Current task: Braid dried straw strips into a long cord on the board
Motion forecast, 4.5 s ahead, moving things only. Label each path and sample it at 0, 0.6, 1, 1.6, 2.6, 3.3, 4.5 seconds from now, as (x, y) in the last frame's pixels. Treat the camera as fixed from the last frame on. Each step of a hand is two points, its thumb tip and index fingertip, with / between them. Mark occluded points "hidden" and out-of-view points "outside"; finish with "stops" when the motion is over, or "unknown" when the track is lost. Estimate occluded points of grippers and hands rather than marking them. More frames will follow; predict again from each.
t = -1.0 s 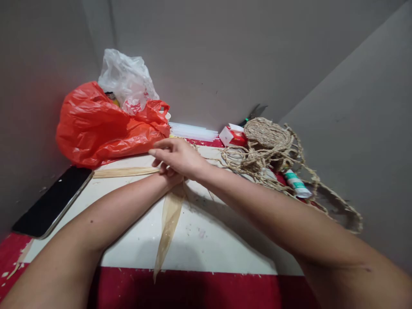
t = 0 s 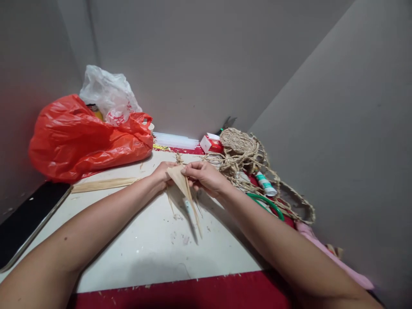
wide dried straw strip: (184, 189) (182, 206) (180, 209) (186, 208) (199, 193) (200, 193) (186, 208)
right hand: (181, 172)/(188, 176) (179, 183)/(184, 185) (178, 182)/(183, 186) (185, 183)/(187, 186) unknown

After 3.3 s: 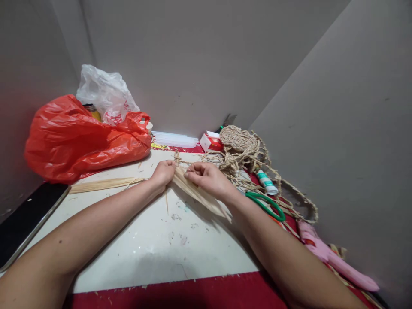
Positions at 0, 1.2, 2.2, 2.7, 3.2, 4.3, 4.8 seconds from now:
wide dried straw strip: (196, 192) (183, 208) (183, 206) (176, 198) (172, 198) (174, 199) (175, 201)
narrow dried straw strip: hidden hidden hidden (197, 221) (205, 179) (192, 185) (185, 182)

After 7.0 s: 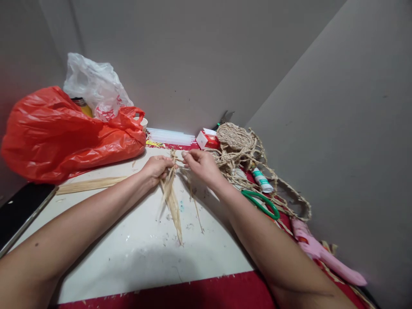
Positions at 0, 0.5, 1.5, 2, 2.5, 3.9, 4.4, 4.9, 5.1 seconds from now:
right hand: (180, 154)/(183, 165) (172, 164)/(183, 172) (172, 170)/(183, 172) (174, 169)/(178, 172) (176, 173)/(178, 178) (175, 183)/(179, 192) (187, 179)/(189, 181) (190, 163)/(192, 165) (172, 169)/(179, 171)

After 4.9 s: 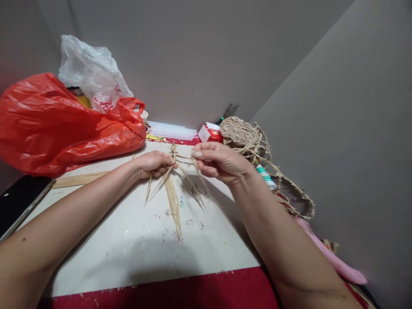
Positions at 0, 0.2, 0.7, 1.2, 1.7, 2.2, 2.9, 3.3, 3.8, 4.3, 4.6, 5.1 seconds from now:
left hand: (176, 165)/(175, 167) (179, 165)/(174, 168) (176, 164)/(174, 164) (176, 168)/(176, 170) (176, 167)/(173, 169) (174, 163)/(174, 164) (173, 166)/(166, 168) (175, 179)/(174, 183) (175, 162)/(177, 167) (175, 164)/(177, 172) (177, 167)/(175, 171) (178, 167)/(175, 170)
right hand: (190, 158)/(193, 160) (172, 165)/(179, 167) (172, 162)/(179, 160) (172, 167)/(179, 176) (174, 166)/(184, 172) (175, 162)/(180, 167) (175, 165)/(175, 168) (173, 167)/(185, 170) (176, 164)/(178, 166) (177, 168)/(179, 172) (178, 169)/(180, 176) (181, 168)/(183, 175)

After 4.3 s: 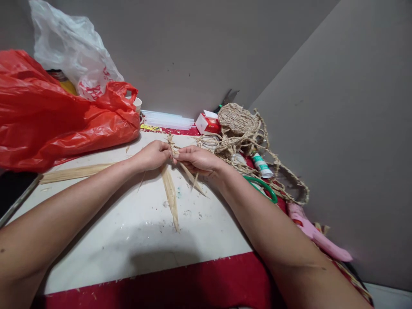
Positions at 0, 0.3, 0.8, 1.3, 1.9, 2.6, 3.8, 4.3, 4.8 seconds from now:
braided straw cord: (171, 146) (171, 146) (171, 146) (171, 144) (171, 145) (170, 144) (172, 144) (163, 152) (163, 150)
left hand: (171, 154)/(173, 162) (174, 157)/(171, 162) (174, 158)/(171, 161) (177, 156)/(173, 158) (176, 156)/(173, 160) (171, 161)/(167, 168) (154, 145)/(154, 144) (173, 166)/(168, 169) (171, 160)/(171, 168)
right hand: (173, 158)/(175, 163) (174, 159)/(176, 166) (178, 158)/(180, 166) (171, 174)/(180, 183) (170, 152)/(179, 163) (170, 157)/(180, 160) (180, 151)/(183, 155) unknown

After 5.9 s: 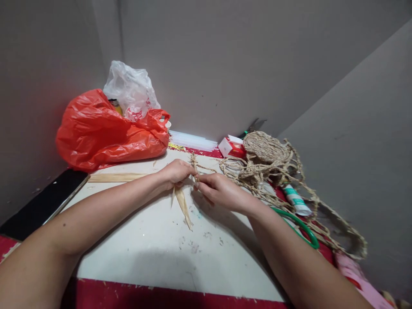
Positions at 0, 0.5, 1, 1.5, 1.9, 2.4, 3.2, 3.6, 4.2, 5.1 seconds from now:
wide dried straw strip: (182, 203) (184, 205) (232, 188) (205, 207) (206, 203) (194, 208) (194, 212) (198, 196) (196, 217) (188, 278)
left hand: (198, 174)/(194, 176) (196, 165)/(194, 166) (196, 165)/(194, 167) (196, 164)/(193, 169) (192, 161)/(190, 168) (193, 162)/(191, 170) (195, 165)/(194, 172) (193, 163)/(193, 170) (195, 168)/(194, 174) (200, 174)/(198, 177)
right hand: (196, 188)/(201, 199) (179, 188)/(182, 189) (223, 182)/(214, 169) (196, 192)/(202, 187) (192, 190)/(203, 187) (193, 188)/(197, 188) (194, 189)/(199, 189) (204, 177)/(208, 180) unknown

